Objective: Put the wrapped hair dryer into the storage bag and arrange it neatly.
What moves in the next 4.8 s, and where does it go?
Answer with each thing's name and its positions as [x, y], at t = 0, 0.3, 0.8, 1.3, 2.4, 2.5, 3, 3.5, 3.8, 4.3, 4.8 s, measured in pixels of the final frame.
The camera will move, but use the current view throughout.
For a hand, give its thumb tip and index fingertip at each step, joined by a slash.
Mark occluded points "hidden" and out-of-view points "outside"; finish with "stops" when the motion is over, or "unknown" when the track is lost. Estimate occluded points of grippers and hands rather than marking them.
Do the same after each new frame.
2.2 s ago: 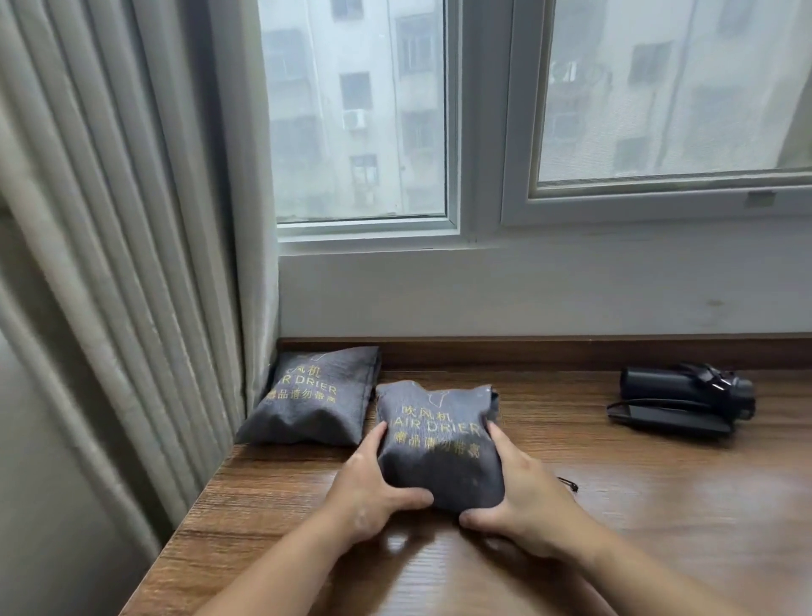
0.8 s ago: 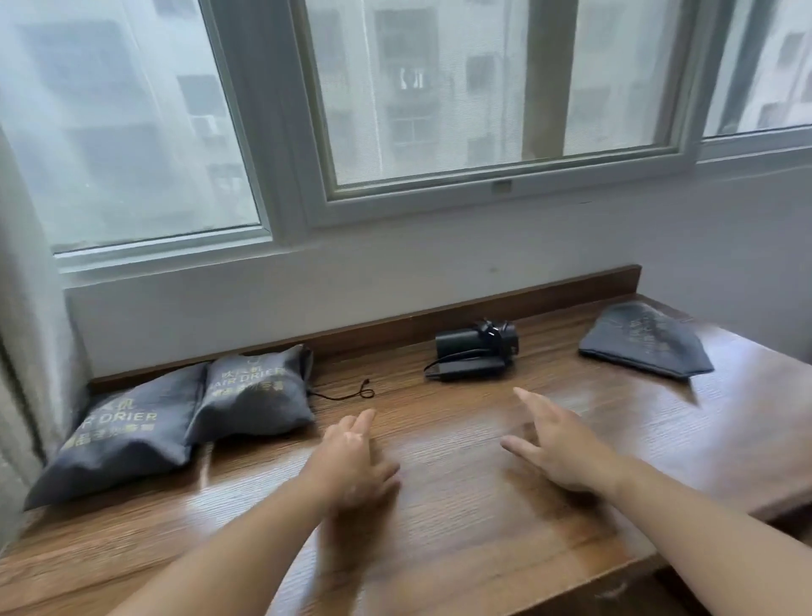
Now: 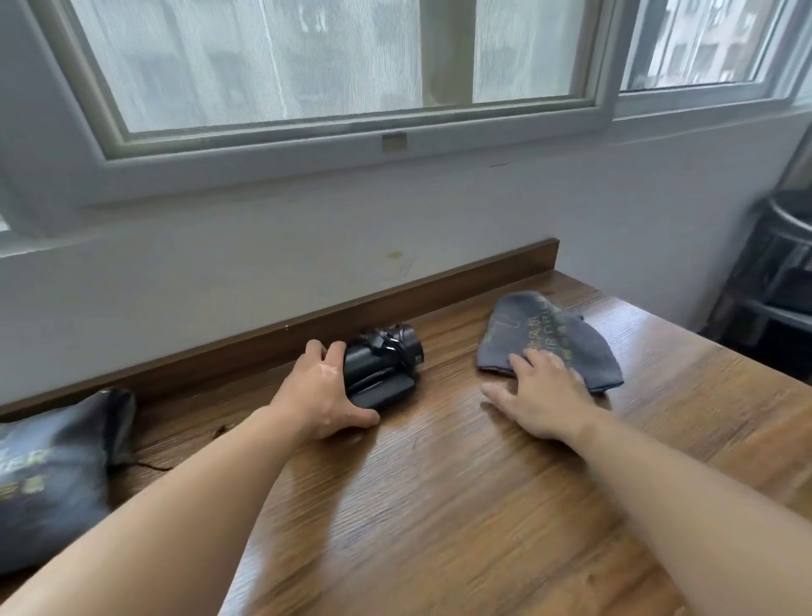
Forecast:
black folded hair dryer: [376, 368] [342, 428] outside outside outside outside outside outside outside outside outside
gray drawstring storage bag: [548, 340] [491, 402] outside outside outside outside outside outside outside outside outside
left hand: [382, 419]/[346, 346] [347, 496]/[304, 404] outside outside outside outside outside outside outside outside outside
right hand: [483, 381]/[510, 358] [448, 485]/[460, 432] outside outside [221, 465]/[231, 470] [292, 445]/[301, 449] [290, 573]/[316, 559] outside outside outside outside

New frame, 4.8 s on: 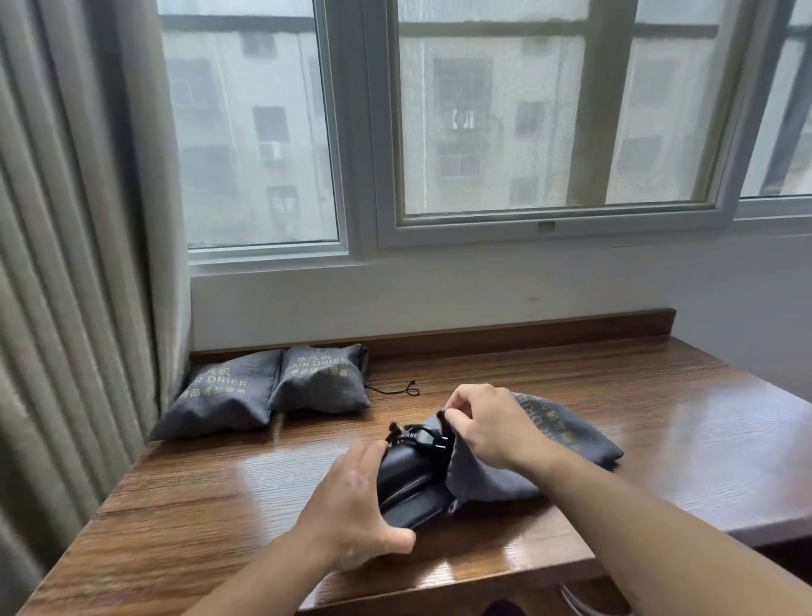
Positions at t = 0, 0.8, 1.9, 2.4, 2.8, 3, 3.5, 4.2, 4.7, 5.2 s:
black folded hair dryer: [414, 476] [413, 471] [395, 486] hidden hidden hidden hidden hidden hidden hidden
gray drawstring storage bag: [527, 447] [483, 435] [441, 438] [415, 435] [413, 434] [417, 428] [419, 377] [432, 406] stops
left hand: [417, 535]/[396, 445] [443, 516]/[413, 462] [369, 466]/[376, 430] [362, 491]/[359, 498] [368, 486]/[366, 487] [365, 476]/[373, 469] [345, 299]/[357, 290] [384, 349]/[378, 319] [418, 389]/[415, 375] [412, 403]/[412, 379]
right hand: [448, 410]/[448, 420] [403, 420]/[405, 426] [402, 505]/[421, 464] [436, 480]/[432, 452] [463, 478]/[472, 455] [491, 469]/[482, 473] [475, 275]/[465, 279] [487, 292]/[472, 298] [498, 290]/[490, 301] [468, 395]/[461, 371]

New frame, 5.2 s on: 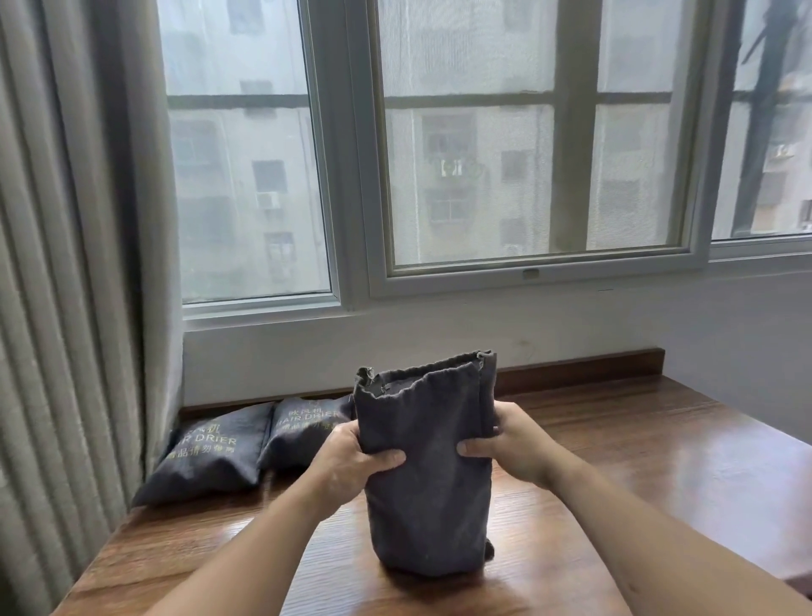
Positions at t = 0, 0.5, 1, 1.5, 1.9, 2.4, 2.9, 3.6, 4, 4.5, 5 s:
gray drawstring storage bag: [426, 467] [432, 499] [432, 495] [435, 501] [459, 495] [457, 496] [448, 502] [429, 506] [424, 505] [418, 461] [400, 421]
left hand: [403, 459]/[403, 435] [378, 473]/[387, 460] [374, 489]/[410, 475] [426, 507]/[464, 478] [377, 474]/[379, 404] [415, 467]/[425, 444] [410, 497]/[413, 478] [388, 472]/[379, 472] [413, 553]/[399, 512] [413, 493]/[403, 469] [396, 440]/[374, 431]
right hand: [460, 449]/[452, 424] [488, 451]/[469, 449] [452, 450]/[456, 433] [426, 521]/[426, 466] [478, 471]/[473, 480] [484, 472]/[476, 463] [484, 498]/[481, 486] [460, 472]/[474, 450] [450, 550]/[447, 493] [437, 492]/[436, 460] [421, 444]/[420, 419]

